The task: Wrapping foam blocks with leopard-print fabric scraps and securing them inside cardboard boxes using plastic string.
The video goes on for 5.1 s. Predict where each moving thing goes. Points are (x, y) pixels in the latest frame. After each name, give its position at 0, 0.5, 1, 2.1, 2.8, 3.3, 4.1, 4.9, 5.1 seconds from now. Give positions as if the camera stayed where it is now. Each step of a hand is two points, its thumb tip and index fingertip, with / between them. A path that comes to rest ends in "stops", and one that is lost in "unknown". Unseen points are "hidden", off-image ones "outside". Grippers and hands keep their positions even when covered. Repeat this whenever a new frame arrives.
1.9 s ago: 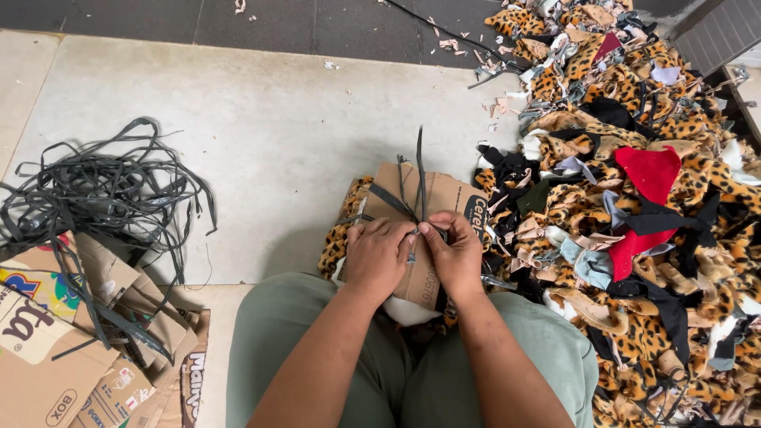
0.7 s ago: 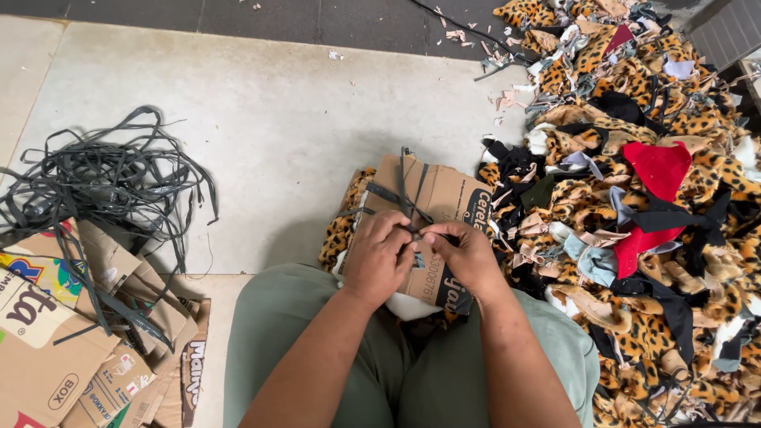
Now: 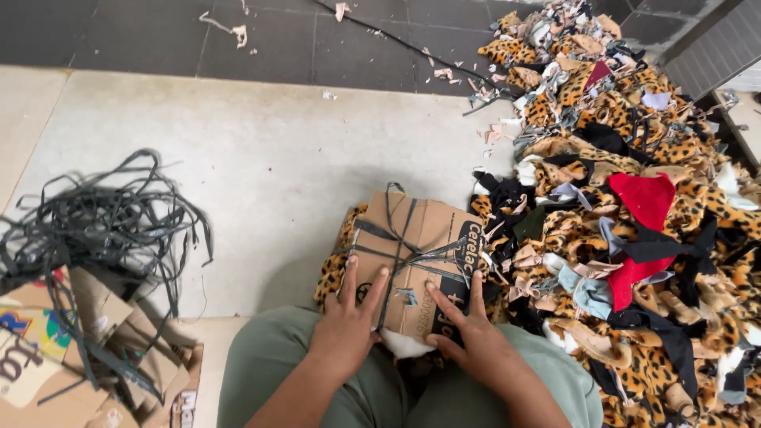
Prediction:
tied bundle of cardboard and leopard fabric: (404, 267) (402, 159) (407, 103) (389, 91) stops
long black plastic string: hidden hidden hidden hidden (121, 368) (117, 343) (90, 333) (358, 269) (360, 257)
left hand: (374, 335)/(384, 271) (376, 214)/(349, 178) (385, 150)/(365, 150) (198, 353)/(185, 339) (197, 375)/(199, 363) (129, 339)/(137, 344) outside (175, 295)/(205, 325) (225, 297)/(211, 321)
right hand: (434, 342)/(432, 292) (435, 221)/(466, 196) (415, 156)/(427, 159) (196, 320)/(176, 304) (166, 323)/(163, 347) (148, 342)/(143, 311) (263, 269)/(249, 275) (560, 240)/(565, 211) (515, 234)/(508, 210)

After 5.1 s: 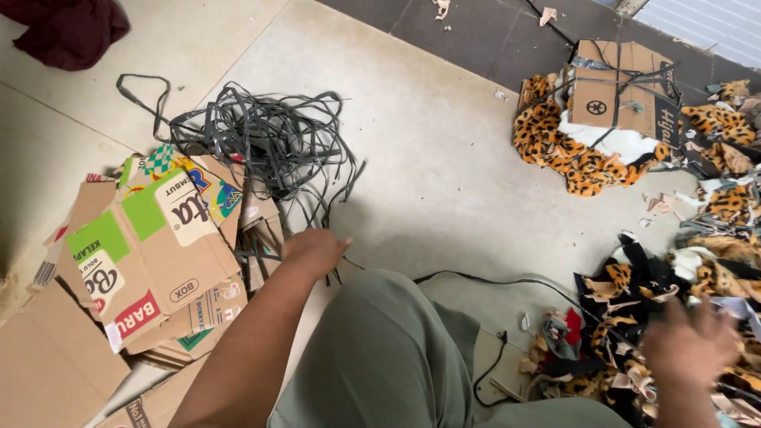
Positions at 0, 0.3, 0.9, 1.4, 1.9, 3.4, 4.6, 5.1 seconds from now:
tangle of black plastic string: (264, 137) (264, 137) (264, 137) (273, 136) (265, 120) (291, 127) (324, 149) (340, 168)
frayed black plastic string: hidden hidden (365, 207) (367, 192) (340, 164) (565, 182) (627, 369) (490, 303)
left hand: (347, 241)/(324, 254) (363, 184)/(363, 175) (358, 219)/(362, 227) (322, 179)/(323, 169) (338, 178)/(334, 153) (295, 169)/(289, 150) (503, 228)/(527, 214) (416, 151)/(428, 154)
right hand: (667, 330)/(671, 300) (486, 259)/(473, 238) (365, 199)/(364, 200) (372, 196)/(377, 178) (346, 165)/(339, 164) (756, 256)/(722, 251) outside (634, 353)/(626, 328)

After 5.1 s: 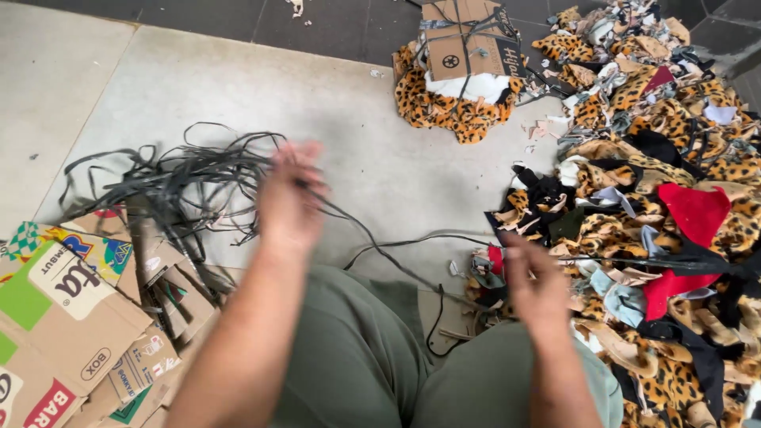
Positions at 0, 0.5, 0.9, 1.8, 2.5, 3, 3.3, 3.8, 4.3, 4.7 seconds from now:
tangle of black plastic string: (196, 184) (225, 202) (205, 190) (117, 169) (85, 163) stops
frayed black plastic string: (392, 259) (387, 218) (500, 262) (402, 221) (424, 216) (412, 234) (413, 221) (456, 205) (428, 204) (421, 213)
left hand: (281, 150)/(292, 149) (279, 197)/(287, 193) (156, 153)/(137, 156) (97, 153)/(98, 161) (420, 202)/(435, 246) (423, 76)/(418, 81) (384, 170)/(373, 185) (468, 168)/(475, 169) (407, 211)/(382, 185) (404, 252)/(408, 235)
right hand: (514, 254)/(504, 238) (523, 235)/(510, 232) (573, 227)/(565, 214) (400, 261)/(404, 254) (437, 245)/(434, 251) (462, 238)/(454, 215) (478, 236)/(453, 236) (437, 287)/(418, 332) (405, 341)/(430, 352) (397, 311)/(407, 351)

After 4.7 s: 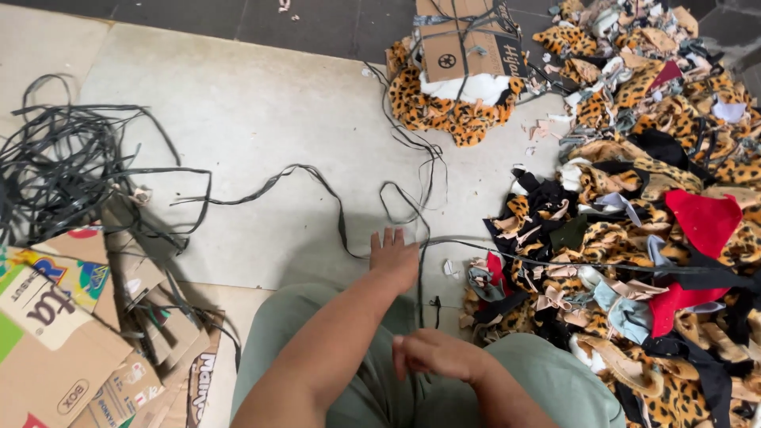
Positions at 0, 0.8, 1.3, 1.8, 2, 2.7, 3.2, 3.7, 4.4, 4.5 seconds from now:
frayed black plastic string: (424, 238) (411, 188) (387, 206) (400, 220) (398, 215) (413, 201) (334, 204) stops
cardboard piece with green and red print: (45, 351) (45, 351) (45, 351) (45, 351) (45, 351) (45, 351) (45, 351) (60, 334) (178, 297) (228, 271)
left hand: (405, 267)/(409, 248) (441, 304)/(445, 294) (441, 352)/(419, 344) (397, 236)/(392, 239) (381, 238)/(376, 243) (401, 180)/(383, 167) (235, 382)/(225, 350) outside (64, 408)/(57, 379) (109, 366)/(108, 336)
right hand: (398, 339)/(407, 381) (400, 205)/(400, 204) (408, 144)/(405, 150) (411, 262)/(433, 262) (410, 267)/(426, 266) (401, 292)/(396, 291) (305, 299)/(315, 289) (131, 346)/(133, 324) (204, 310)/(157, 296) (274, 279)/(215, 284)

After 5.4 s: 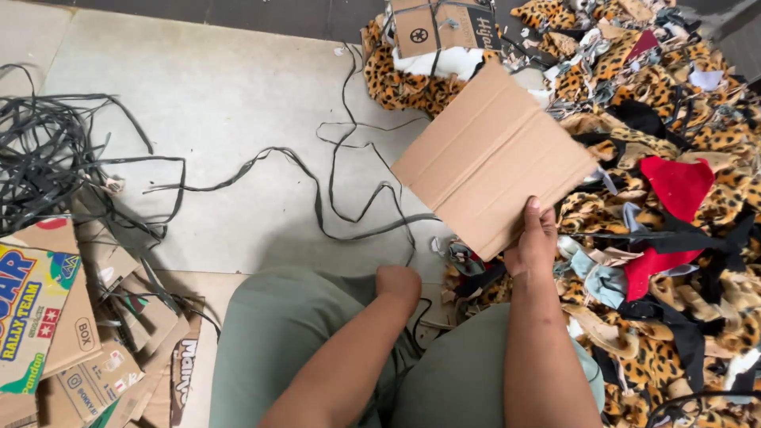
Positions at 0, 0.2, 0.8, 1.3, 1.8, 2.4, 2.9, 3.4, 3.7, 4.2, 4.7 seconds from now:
frayed black plastic string: (369, 202) (332, 169) (326, 148) (324, 146) (319, 128) (408, 109) (383, 133) stops
cardboard piece with green and red print: (493, 160) (422, 194) (388, 228) (385, 225) (382, 213) (383, 206) (378, 196) (387, 213) stops
left hand: (404, 290)/(404, 289) (389, 309)/(392, 303) (357, 213)/(351, 226) (321, 167)/(313, 165) (320, 127)/(316, 128) (400, 119)/(384, 92) (356, 233)/(377, 204) (367, 265)/(371, 263) (372, 294)/(372, 299) (392, 305)/(387, 301) (392, 318)/(392, 308)
right hand: (539, 200)/(534, 198) (472, 200)/(474, 201) (430, 229)/(447, 208) (369, 246)/(376, 213) (363, 237)/(367, 204) (362, 232)/(367, 204) (396, 228)/(389, 214) (421, 288)/(419, 284) (413, 284)/(413, 279) (415, 313)/(419, 305) (415, 300)/(420, 300)

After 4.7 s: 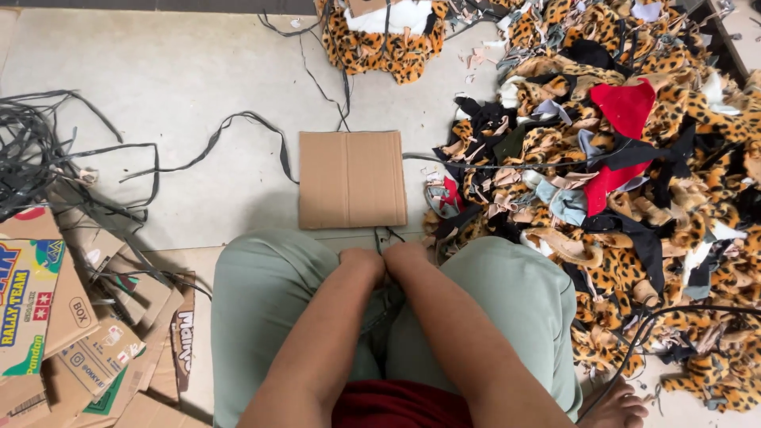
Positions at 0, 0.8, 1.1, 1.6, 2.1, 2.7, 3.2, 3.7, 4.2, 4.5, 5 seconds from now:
frayed black plastic string: (347, 107) (414, 186) (420, 184) (409, 189) (328, 111) stops
cardboard piece with green and red print: (352, 180) (352, 180) (352, 180) (349, 171) (351, 176) (335, 183) stops
folded leopard-print fabric scrap: hidden hidden hidden hidden hidden (640, 241) (697, 227) (409, 165) (357, 149) (343, 132) (378, 129)
left hand: (371, 278)/(370, 271) (375, 289)/(380, 291) (372, 249)/(379, 231) (370, 221)/(365, 201) (376, 246)/(363, 208) (627, 244)/(642, 229) (669, 237)/(634, 187) (417, 170)/(410, 144) (336, 147)/(331, 153) (333, 144)/(317, 123) (456, 181)/(464, 168)
right hand: (393, 264)/(398, 263) (438, 185)/(430, 175) (410, 229)/(415, 205) (390, 210)/(394, 214) (463, 183)/(455, 183) (630, 258)/(635, 256) (755, 224)/(735, 226) (419, 154)/(411, 147) (374, 140)/(377, 134) (367, 133)/(364, 117) (610, 196)/(608, 192)

